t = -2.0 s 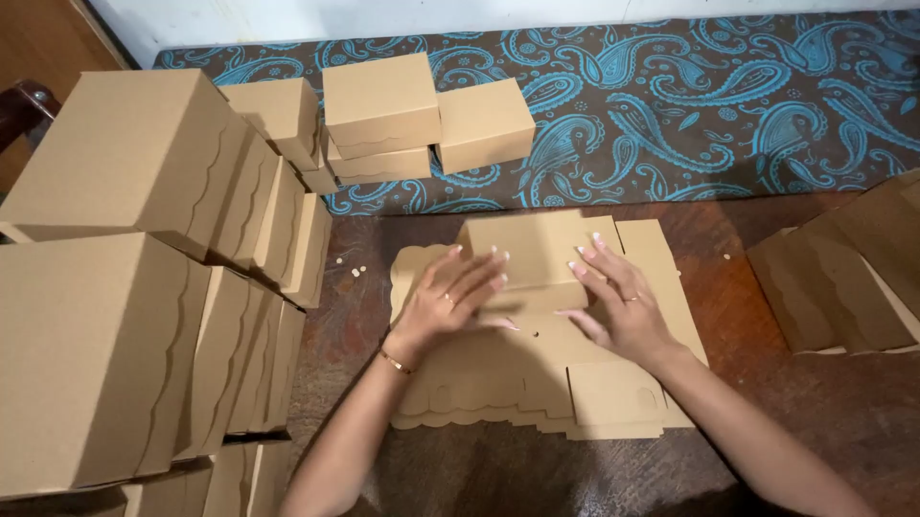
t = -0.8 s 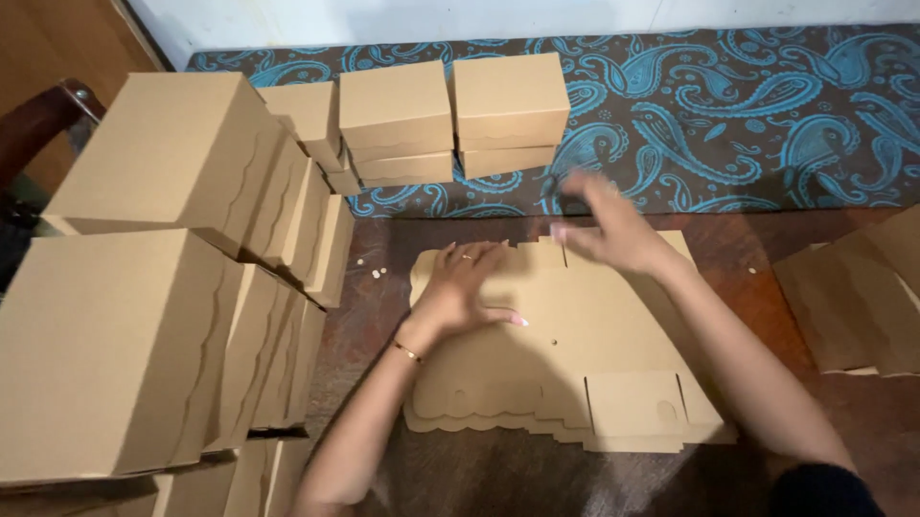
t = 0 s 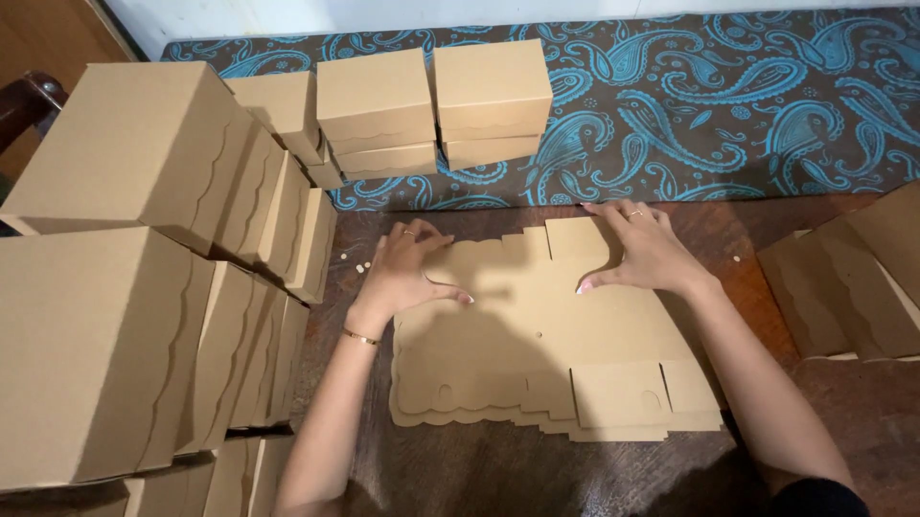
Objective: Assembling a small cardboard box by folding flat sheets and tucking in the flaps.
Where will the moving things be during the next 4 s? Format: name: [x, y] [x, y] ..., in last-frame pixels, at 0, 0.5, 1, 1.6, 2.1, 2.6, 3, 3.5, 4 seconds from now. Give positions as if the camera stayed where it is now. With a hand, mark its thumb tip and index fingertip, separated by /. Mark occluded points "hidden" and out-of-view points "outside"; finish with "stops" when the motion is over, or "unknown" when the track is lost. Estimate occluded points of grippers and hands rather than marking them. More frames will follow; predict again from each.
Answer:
scalloped die-cut cardboard box sheet: [549, 327] [548, 326] [549, 326] [583, 353] [580, 351] [588, 382] [588, 409] [642, 370] [642, 293]
left hand: [468, 308]/[450, 245] [473, 293]/[452, 237] [454, 279]/[443, 216] [420, 333]/[440, 307] [436, 330]/[436, 330] [361, 315]/[421, 308] [476, 288]/[545, 290] [467, 372]/[522, 299] [449, 338]/[488, 214]
right hand: [580, 293]/[584, 207] [574, 280]/[584, 193] [634, 216]/[641, 212] [773, 252]/[773, 247] [701, 272]/[708, 220] [603, 356]/[612, 319] [635, 405]/[637, 419] [817, 391]/[809, 393] [634, 364]/[611, 330]

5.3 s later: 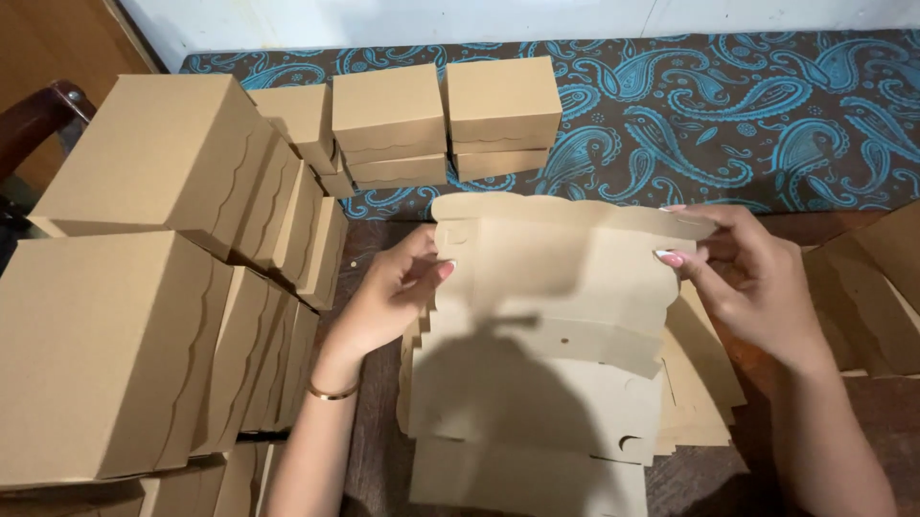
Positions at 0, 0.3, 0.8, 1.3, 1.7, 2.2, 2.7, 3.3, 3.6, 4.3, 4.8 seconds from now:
scalloped die-cut cardboard box sheet: [546, 352] [549, 343] [465, 329] [452, 308] [497, 314] [504, 314] [498, 309] [493, 310] [491, 310] [471, 309] [479, 312]
left hand: [451, 267]/[461, 236] [469, 247]/[452, 232] [543, 301]/[519, 280] [550, 300]/[511, 268] [535, 242]/[538, 233] [544, 246]/[544, 232] [549, 258]/[555, 246] [564, 272]/[582, 267] [577, 293]/[591, 275] [560, 276]/[556, 264] [550, 261]/[546, 249]
right hand: [669, 258]/[680, 216] [659, 252]/[667, 229] [572, 309]/[559, 308] [587, 284]/[589, 291] [592, 240]/[600, 243] [583, 233]/[594, 242] [576, 241]/[584, 246] [574, 282]/[565, 207] [583, 289]/[581, 217] [603, 284]/[558, 225] [599, 285]/[552, 222]

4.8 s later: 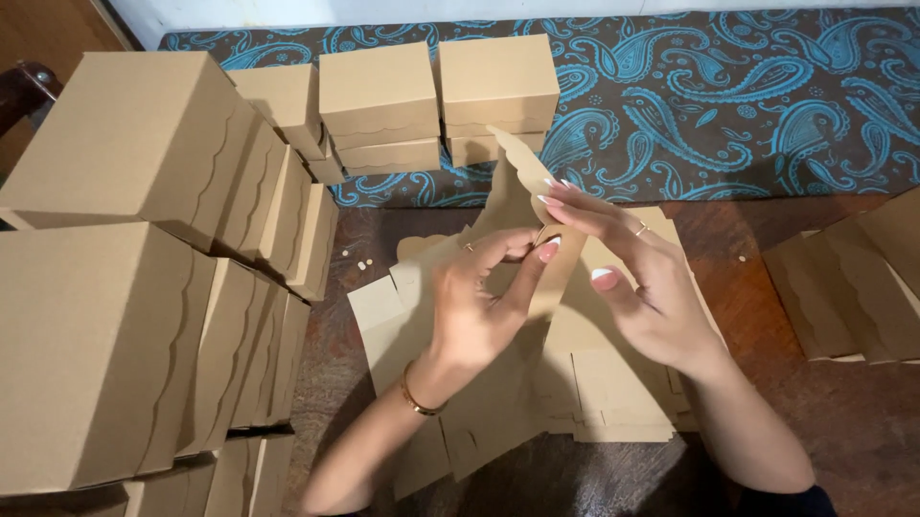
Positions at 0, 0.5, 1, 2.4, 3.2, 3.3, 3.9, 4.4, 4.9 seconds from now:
scalloped die-cut cardboard box sheet: [474, 304] [465, 295] [460, 293] [458, 295] [469, 305] [475, 311] [461, 307] [483, 323] [532, 312]
left hand: [548, 250]/[543, 237] [545, 248]/[543, 237] [553, 242]/[533, 248] [541, 243]/[530, 242] [549, 262]/[544, 270] [566, 277]/[545, 271] [556, 276]/[548, 293] [553, 286]/[561, 277] [498, 226]/[516, 194]
right hand: [601, 276]/[550, 209] [596, 286]/[548, 206] [577, 292]/[542, 210] [593, 269]/[532, 211] [568, 258]/[533, 216] [570, 252]/[535, 219] [596, 258]/[531, 229] [595, 233]/[586, 170] [666, 197]/[642, 158]

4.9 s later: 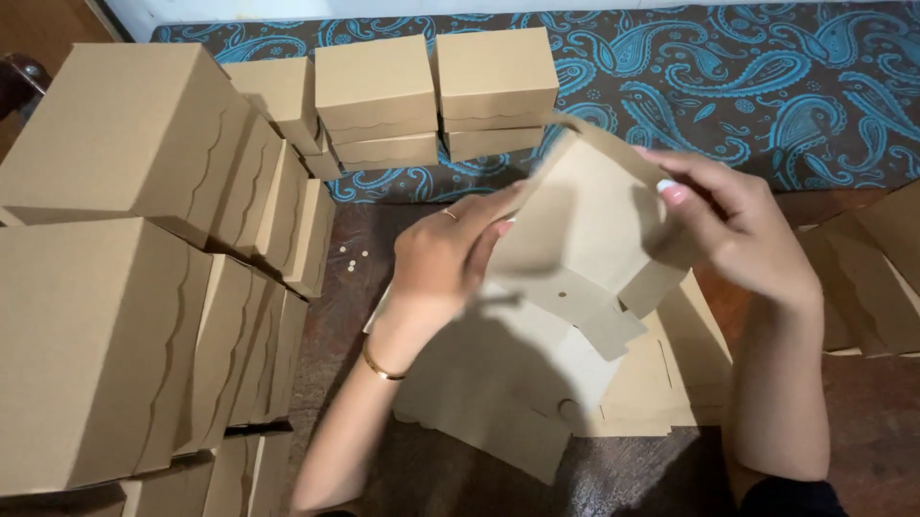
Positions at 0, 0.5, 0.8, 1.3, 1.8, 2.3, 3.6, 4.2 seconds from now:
scalloped die-cut cardboard box sheet: [532, 309] [507, 317] [510, 315] [547, 324] [552, 348] [548, 346] [602, 330] [592, 319]
left hand: [497, 222]/[516, 190] [477, 248]/[534, 206] [480, 234]/[525, 200] [520, 268]/[561, 233] [601, 320]/[561, 231] [522, 291]/[544, 246] [545, 273]/[520, 285] [554, 266]/[527, 276]
right hand: [666, 193]/[642, 154] [673, 200]/[641, 197] [689, 202]/[638, 206] [741, 200]/[707, 179] [644, 254]/[635, 246] [651, 240]/[690, 221] [576, 264]/[596, 247] [580, 258]/[581, 252]

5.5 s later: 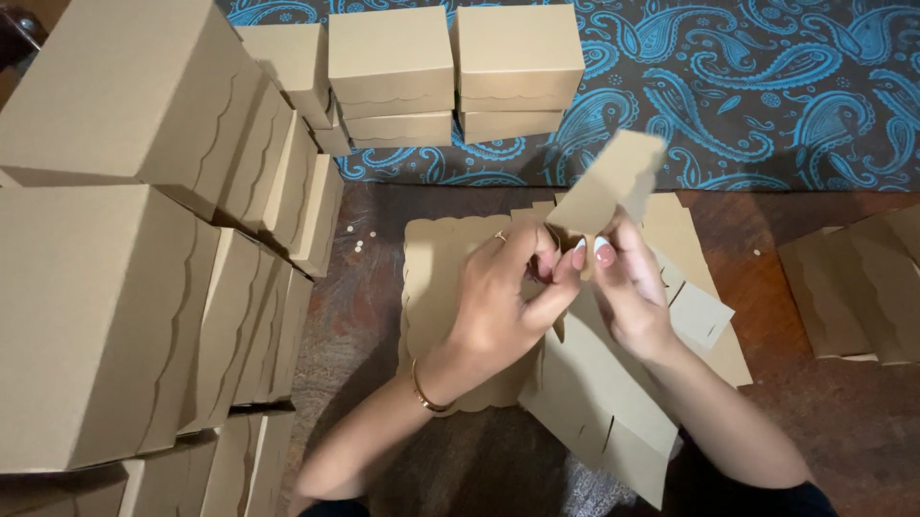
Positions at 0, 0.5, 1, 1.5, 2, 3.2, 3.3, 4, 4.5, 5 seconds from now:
scalloped die-cut cardboard box sheet: [604, 316] [609, 319] [608, 329] [609, 330] [607, 334] [610, 336] [610, 336] [615, 329] [555, 256] [529, 239]
left hand: [576, 251]/[545, 272] [574, 255]/[563, 232] [562, 238]/[578, 226] [563, 233]/[563, 229] [584, 240]/[578, 221] [571, 229]/[571, 207] [575, 233]/[573, 211] [611, 287]/[588, 181] [503, 188]/[447, 122] [460, 177]/[395, 98]
right hand: [603, 247]/[575, 240] [593, 255]/[605, 238] [574, 237]/[560, 215] [568, 239]/[560, 225] [569, 265]/[593, 249] [560, 258]/[570, 260] [564, 258]/[571, 259] [580, 223]/[603, 242] [666, 172]/[671, 145] [626, 204]/[627, 190]

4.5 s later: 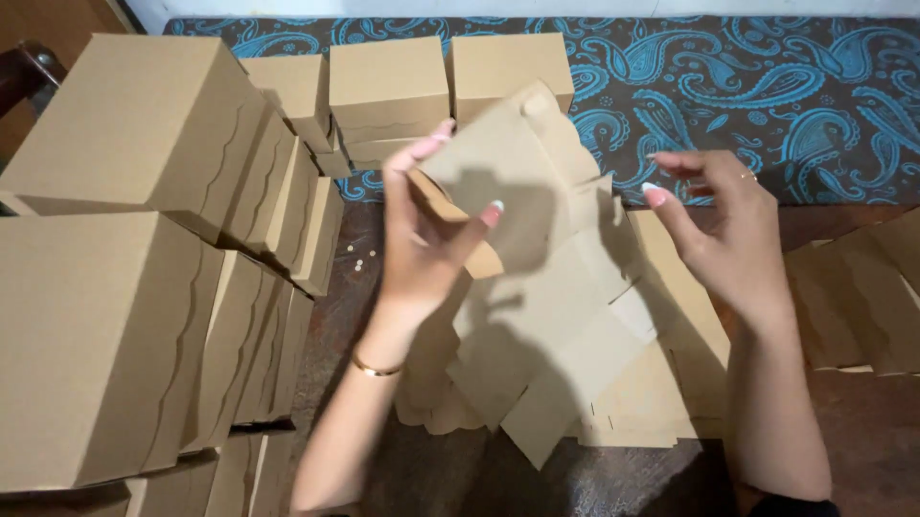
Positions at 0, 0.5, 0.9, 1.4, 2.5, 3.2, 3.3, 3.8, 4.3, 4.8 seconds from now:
scalloped die-cut cardboard box sheet: [546, 273] [523, 257] [541, 239] [533, 265] [520, 298] [521, 296] [519, 290] [508, 275] [507, 286] [508, 294]
left hand: [495, 208]/[441, 147] [454, 199]/[391, 127] [461, 181]/[415, 152] [528, 218]/[503, 204] [510, 230]/[454, 149] [521, 242]/[438, 158] [521, 241]/[437, 157] [513, 242]/[513, 243] [529, 246]/[522, 245] [536, 251]/[517, 265]
right hand: [653, 191]/[657, 166] [617, 222]/[618, 208] [640, 186]/[646, 200] [612, 223]/[609, 213] [597, 236]/[613, 223] [602, 221]/[610, 256] [598, 218]/[606, 253] [584, 211]/[586, 224] [577, 229]/[588, 243] [580, 231]/[587, 250]

